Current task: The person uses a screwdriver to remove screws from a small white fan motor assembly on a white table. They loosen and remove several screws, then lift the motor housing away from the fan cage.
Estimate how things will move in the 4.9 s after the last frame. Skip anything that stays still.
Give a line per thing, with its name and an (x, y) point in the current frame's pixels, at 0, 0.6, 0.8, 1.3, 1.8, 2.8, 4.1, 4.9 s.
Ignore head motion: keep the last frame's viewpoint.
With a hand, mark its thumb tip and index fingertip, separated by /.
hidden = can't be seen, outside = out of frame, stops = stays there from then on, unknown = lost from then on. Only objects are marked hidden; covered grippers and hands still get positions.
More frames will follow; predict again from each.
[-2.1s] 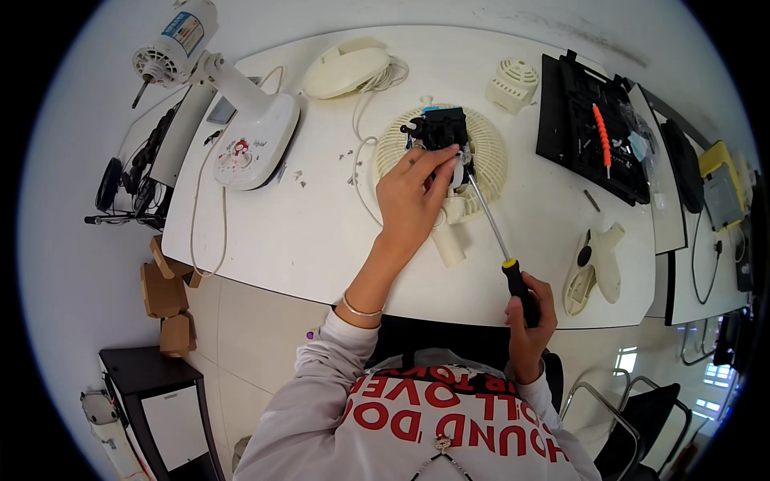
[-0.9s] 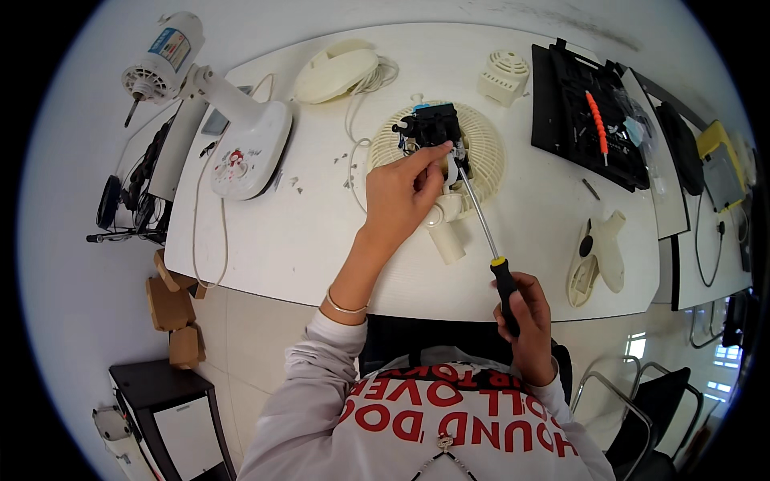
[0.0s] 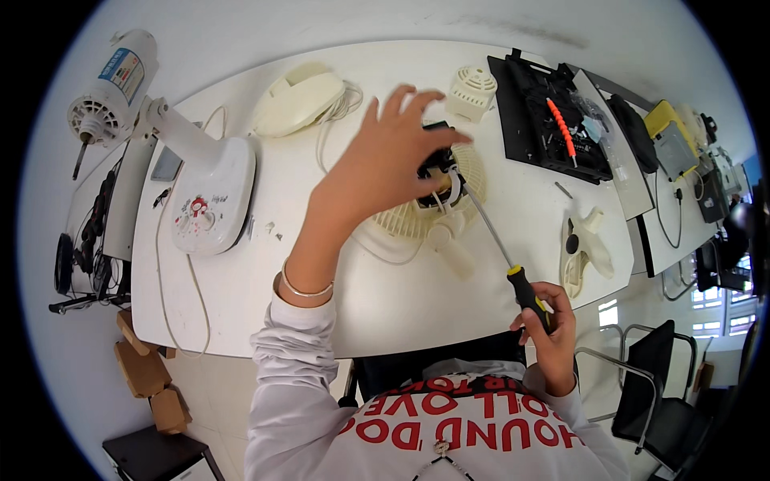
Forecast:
black and yellow screwdriver: (514, 269) (540, 259) (534, 261) (536, 253) (532, 253) stops
left hand: (438, 158)/(455, 136) (443, 179)/(451, 164) (445, 172)/(452, 151) (446, 173)/(457, 142) (446, 173)/(446, 154) stops
right hand: (523, 310)/(531, 284) (557, 303)/(572, 280) (547, 304)/(561, 269) (564, 284)/(558, 272) (545, 295)/(559, 271) (547, 281)/(545, 262) stops

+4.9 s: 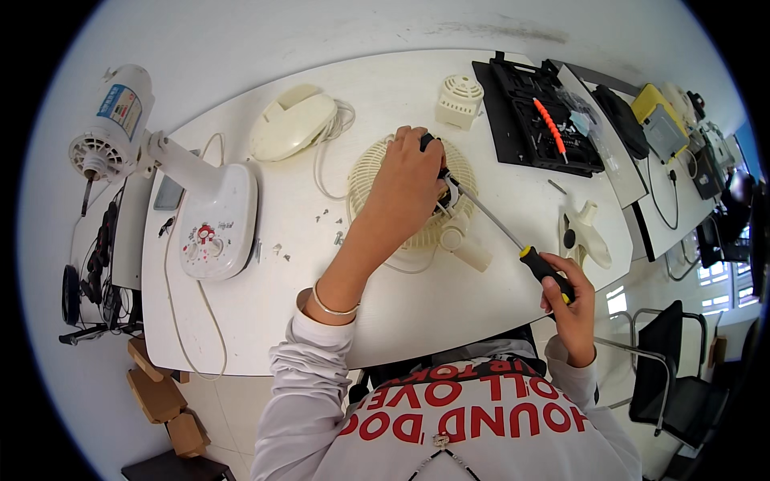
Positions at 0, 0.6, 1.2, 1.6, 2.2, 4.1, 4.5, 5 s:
black and yellow screwdriver: (525, 251) (524, 250) (502, 266) (561, 205) (511, 116) (450, 117) stops
left hand: (438, 181)/(436, 163) (437, 182)/(436, 158) (427, 180)/(427, 149) (393, 179)/(389, 159) (409, 178)/(398, 171) unknown
right hand: (543, 279)/(541, 258) (540, 280)/(543, 255) (522, 283)/(496, 280) (568, 253)/(571, 218) (487, 149)/(507, 122) (445, 136)/(447, 108) stops

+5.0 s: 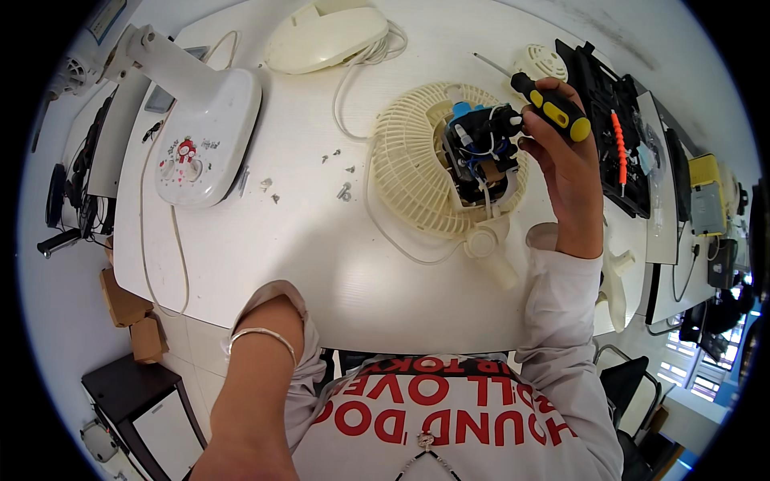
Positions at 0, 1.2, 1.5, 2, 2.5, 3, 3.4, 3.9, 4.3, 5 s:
right hand: (528, 116)/(534, 82) (523, 116)/(529, 81) (522, 115)/(530, 82) (523, 115)/(529, 81) (520, 116)/(527, 82) (515, 118)/(522, 84) stops

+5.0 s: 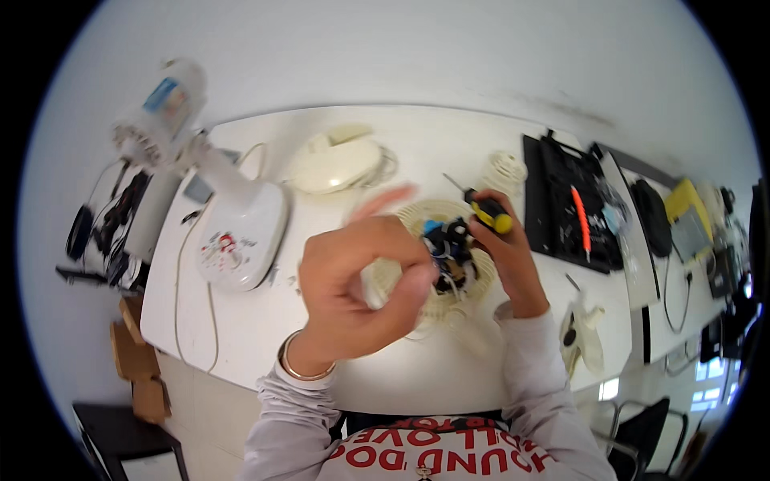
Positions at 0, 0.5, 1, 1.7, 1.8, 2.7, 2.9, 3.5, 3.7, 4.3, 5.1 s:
black and yellow screwdriver: (476, 202) (475, 204) (619, 202) (564, 235) (559, 238) (555, 234) (555, 235) (547, 220) (519, 226) (515, 231) (509, 220)
fan motor assembly with cream cage: (440, 259) (448, 259) (455, 263) (448, 263) (446, 262) (444, 262) (445, 263) (433, 263) stops
small metal screw: hidden hidden hidden hidden hidden hidden hidden (503, 214) (478, 221) (475, 219) (470, 223)
left hand: (411, 259)/(411, 262) (453, 229)/(449, 219) (453, 230)/(453, 222) (462, 228)/(460, 223) (464, 229)/(460, 224) (464, 234)/(454, 225) (462, 236)/(453, 225) (466, 234)/(456, 225) (466, 236)/(457, 224) (465, 235)/(457, 224) (467, 235)/(465, 219)
right hand: (470, 224)/(473, 196) (457, 222)/(461, 198) (617, 203)/(621, 184) (553, 240)/(556, 214) (549, 244)/(550, 216) (548, 247)/(554, 221) (548, 245)/(554, 222) (509, 214)/(520, 205) (484, 219)/(493, 211) (486, 229)/(486, 215) (474, 223)/(486, 207)

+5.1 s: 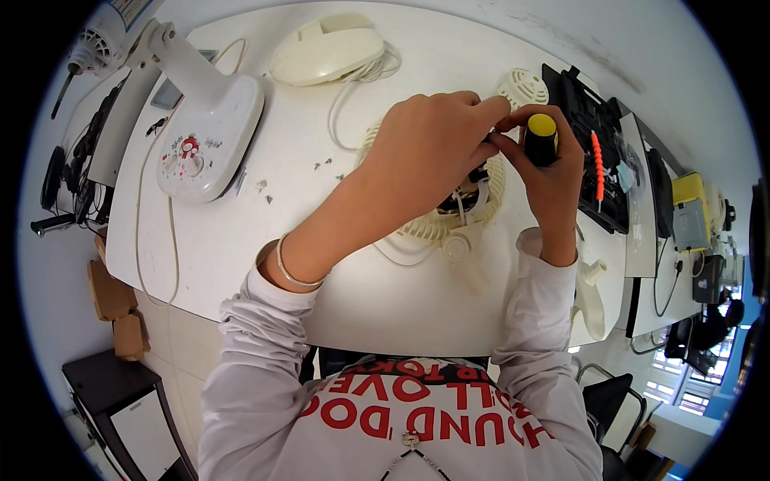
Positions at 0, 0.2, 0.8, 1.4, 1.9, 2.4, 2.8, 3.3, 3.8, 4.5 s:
black and yellow screwdriver: (540, 141) (545, 141) (538, 140) (634, 171) (631, 150) (635, 138) (636, 105) (617, 72) (611, 63) (589, 39)
fan motor assembly with cream cage: (438, 176) (439, 176) (456, 181) (459, 180) (455, 182) (455, 181) (454, 181) (450, 181) (452, 182) (458, 180)
left hand: (488, 147)/(487, 127) (485, 148)/(492, 128) (477, 149)/(482, 133) (479, 147)/(482, 130) (482, 146)/(485, 132) (487, 143)/(486, 131) (485, 143)/(486, 131) (482, 144)/(485, 127) (482, 142)/(483, 123) (463, 137)/(463, 119)
right hand: (496, 135)/(514, 119) (500, 137)/(517, 118) (495, 137)/(511, 115) (726, 208)/(707, 178) (725, 173)/(707, 158) (732, 155)/(714, 129) unknown

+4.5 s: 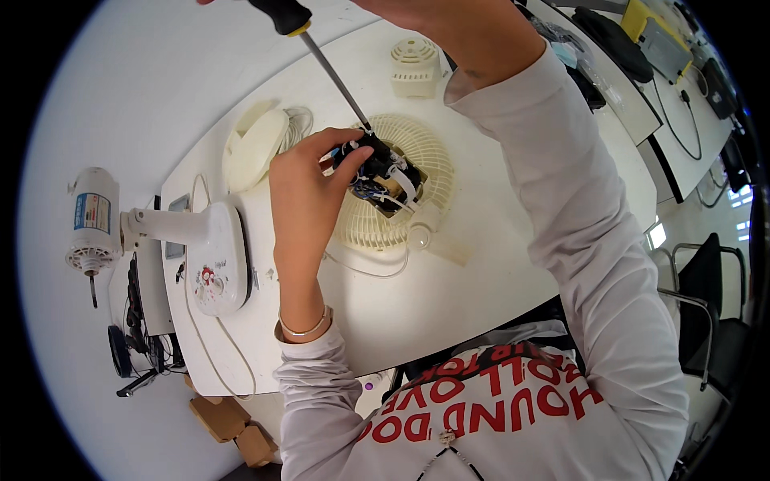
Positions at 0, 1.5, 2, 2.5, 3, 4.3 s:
black and yellow screwdriver: (300, 29) (306, 22) (299, 31) (286, 41) (291, 37) (291, 37)

